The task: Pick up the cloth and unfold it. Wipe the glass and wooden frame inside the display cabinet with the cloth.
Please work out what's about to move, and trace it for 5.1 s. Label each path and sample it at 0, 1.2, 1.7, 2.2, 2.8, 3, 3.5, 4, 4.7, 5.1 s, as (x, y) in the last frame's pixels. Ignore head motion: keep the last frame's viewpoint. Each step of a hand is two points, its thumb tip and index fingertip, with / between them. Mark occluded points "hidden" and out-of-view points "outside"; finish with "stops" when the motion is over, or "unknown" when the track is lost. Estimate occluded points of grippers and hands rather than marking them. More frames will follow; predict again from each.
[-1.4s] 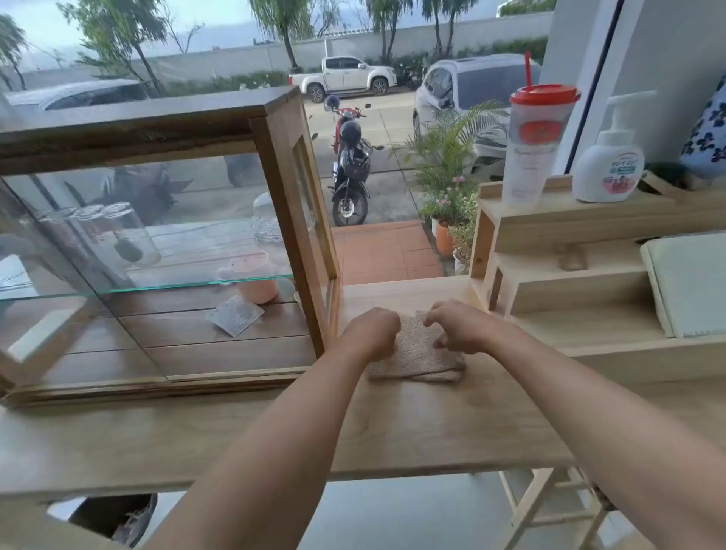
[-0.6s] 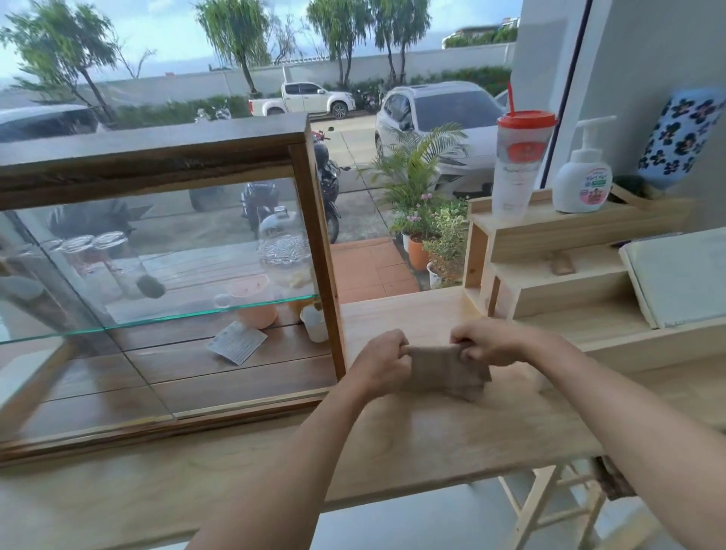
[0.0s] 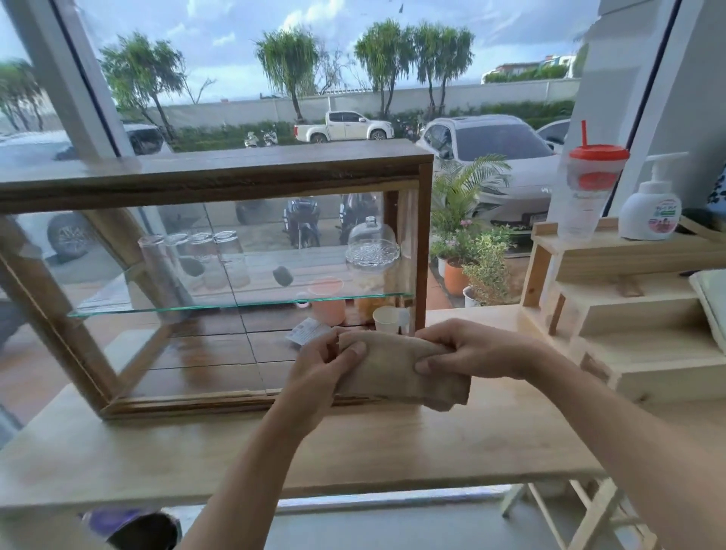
beige cloth: (397, 369) (354, 339) (342, 324) (328, 327) (264, 250) (311, 308) (325, 267) (275, 246) (263, 280) (268, 293)
left hand: (370, 345)/(370, 339) (376, 339)/(385, 329) (359, 332)/(382, 316) (337, 336)/(366, 316) (257, 261)/(281, 223) (318, 318)/(342, 291) (338, 270)/(363, 254) (279, 248)/(298, 226) (258, 283)/(268, 255) (271, 303)/(294, 277)
right hand: (413, 366)/(416, 370) (373, 385)/(405, 336) (376, 380)/(408, 355) (375, 381)/(407, 355) (377, 384)/(407, 359) (377, 387)/(407, 359) (378, 385)/(404, 349) (379, 388)/(406, 357) (379, 389)/(404, 354) (378, 389)/(403, 349)

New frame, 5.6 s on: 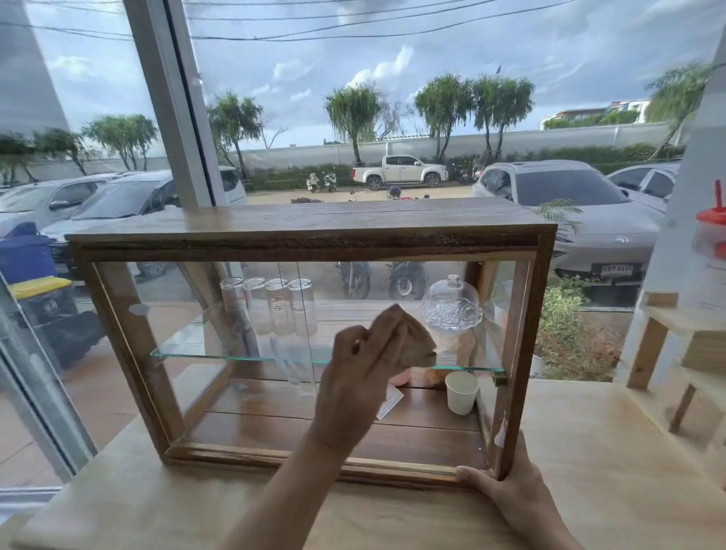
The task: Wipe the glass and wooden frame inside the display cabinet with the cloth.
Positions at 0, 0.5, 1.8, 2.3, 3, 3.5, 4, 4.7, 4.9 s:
beige cloth: (391, 344) (338, 292) (399, 334) (365, 338) (429, 432) (440, 440) (455, 413) (416, 394) (400, 308)
left hand: (375, 345)/(392, 319) (320, 288)/(324, 266) (384, 335)/(395, 314) (358, 351)/(372, 324) (451, 449)/(465, 442) (466, 462)/(474, 454) (481, 415)/(488, 410) (448, 418)/(466, 404) (405, 322)/(421, 304)
right hand: (455, 481)/(488, 435) (457, 481)/(493, 446) (457, 478)/(491, 440) (460, 477)/(495, 448) (468, 472)/(491, 439) (469, 471)/(494, 439) (465, 473)/(496, 440) (462, 473)/(497, 443) (462, 476)/(498, 449)

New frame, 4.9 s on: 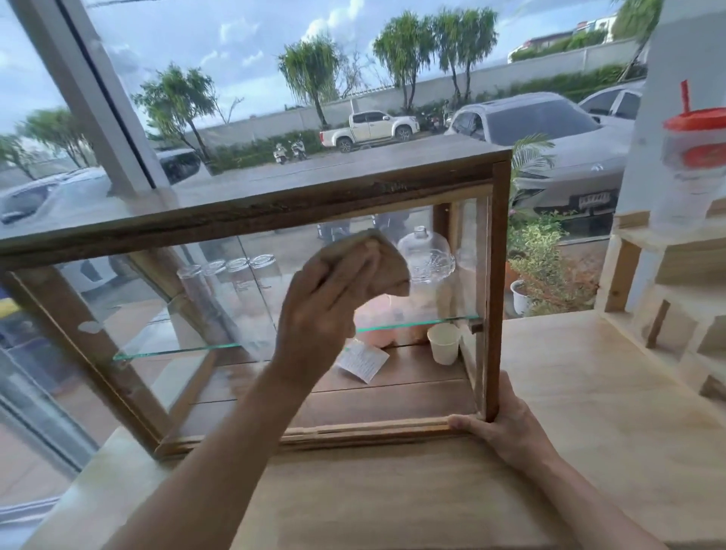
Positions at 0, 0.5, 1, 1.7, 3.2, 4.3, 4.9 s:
beige cloth: (361, 270) (336, 352) (375, 407) (428, 374) (443, 392) (367, 406) (357, 425)
left hand: (367, 283)/(382, 262) (338, 357)/(348, 337) (389, 413)/(406, 394) (447, 377)/(460, 367) (469, 400)/(472, 383) (354, 404)/(352, 381) (367, 423)/(353, 415)
right hand: (450, 424)/(483, 393) (451, 423)/(480, 382) (495, 321)/(512, 269) (447, 309)/(485, 259) (448, 306)/(480, 258) (446, 373)/(475, 326) (452, 399)/(478, 358)

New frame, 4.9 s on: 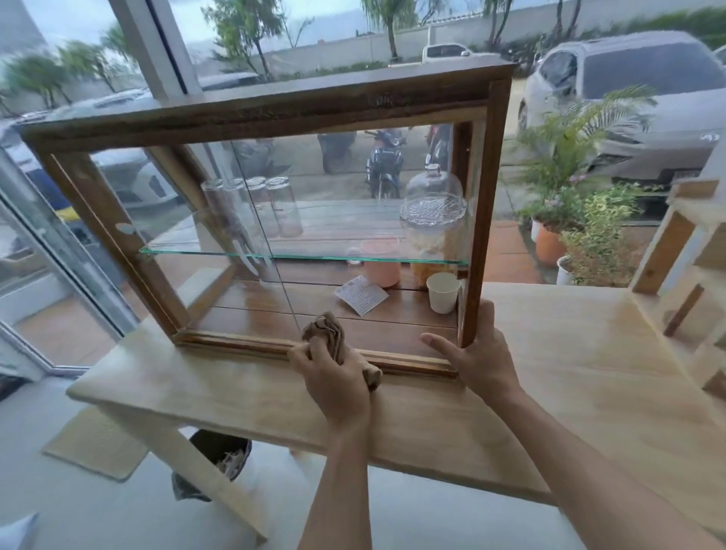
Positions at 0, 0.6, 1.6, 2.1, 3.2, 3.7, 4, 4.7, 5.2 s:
beige cloth: (336, 346) (330, 341) (329, 333) (376, 346) (377, 330) (323, 268) (366, 258) (370, 230) (374, 214)
left hand: (345, 346)/(333, 337) (327, 333)/(306, 322) (329, 329)/(310, 320) (378, 341)/(362, 328) (388, 340)/(373, 320) (327, 272)/(311, 252) (364, 250)/(355, 238) (379, 240)/(370, 220) (365, 245)/(368, 205)
right hand: (424, 339)/(464, 307) (425, 340)/(467, 315) (425, 335)/(465, 312) (425, 337)/(464, 312) (427, 339)/(464, 313) (430, 339)/(463, 310) (430, 339)/(464, 307) (431, 339)/(460, 305) (466, 209)/(487, 173)

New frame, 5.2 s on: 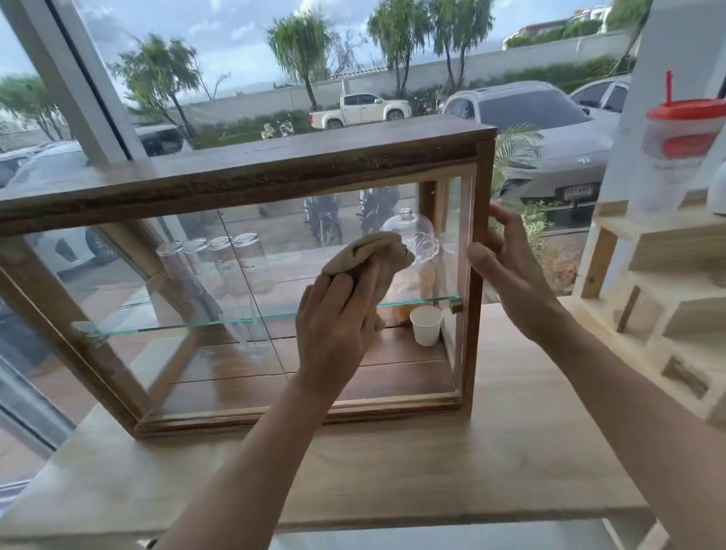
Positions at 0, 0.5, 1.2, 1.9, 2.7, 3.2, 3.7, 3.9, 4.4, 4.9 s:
beige cloth: (369, 263) (441, 351) (414, 398) (435, 362) (422, 391) (431, 365) (383, 347) (432, 384) (336, 306) (296, 296)
left hand: (362, 294)/(364, 256) (440, 355)/(452, 338) (416, 403)/(425, 400) (426, 362)/(443, 354) (420, 401)/(435, 396) (424, 366)/(440, 357) (369, 360)/(393, 338) (428, 385)/(448, 375) (334, 326)/(326, 289) (311, 312)/(288, 277)
right hand: (463, 250)/(471, 216) (436, 234)/(459, 201) (436, 236)/(460, 195) (435, 236)/(459, 195) (432, 292)/(454, 249) (433, 293)/(453, 251) (433, 293)/(453, 251) (434, 293)/(454, 249) (438, 307)/(451, 270) (430, 400)/(459, 366)

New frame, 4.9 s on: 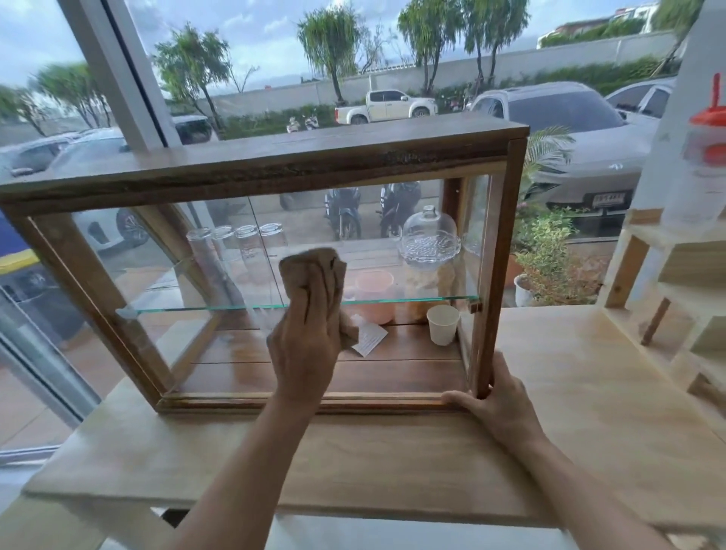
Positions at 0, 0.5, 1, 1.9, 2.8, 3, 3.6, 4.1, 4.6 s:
beige cloth: (318, 286) (387, 319) (270, 295) (213, 345) (237, 287) (253, 351) (233, 287) (161, 287) (237, 303)
left hand: (331, 303)/(311, 267) (395, 350)/(384, 305) (281, 311)/(262, 273) (213, 378)/(207, 332) (229, 315)/(235, 279) (252, 361)/(261, 342) (233, 305)/(238, 277) (177, 301)/(155, 269) (239, 333)/(234, 297)
right hand: (443, 399)/(475, 367) (447, 399)/(473, 371) (468, 401)/(497, 404) (273, 462)/(307, 382) (247, 461)/(298, 387) (250, 461)/(300, 386) stops

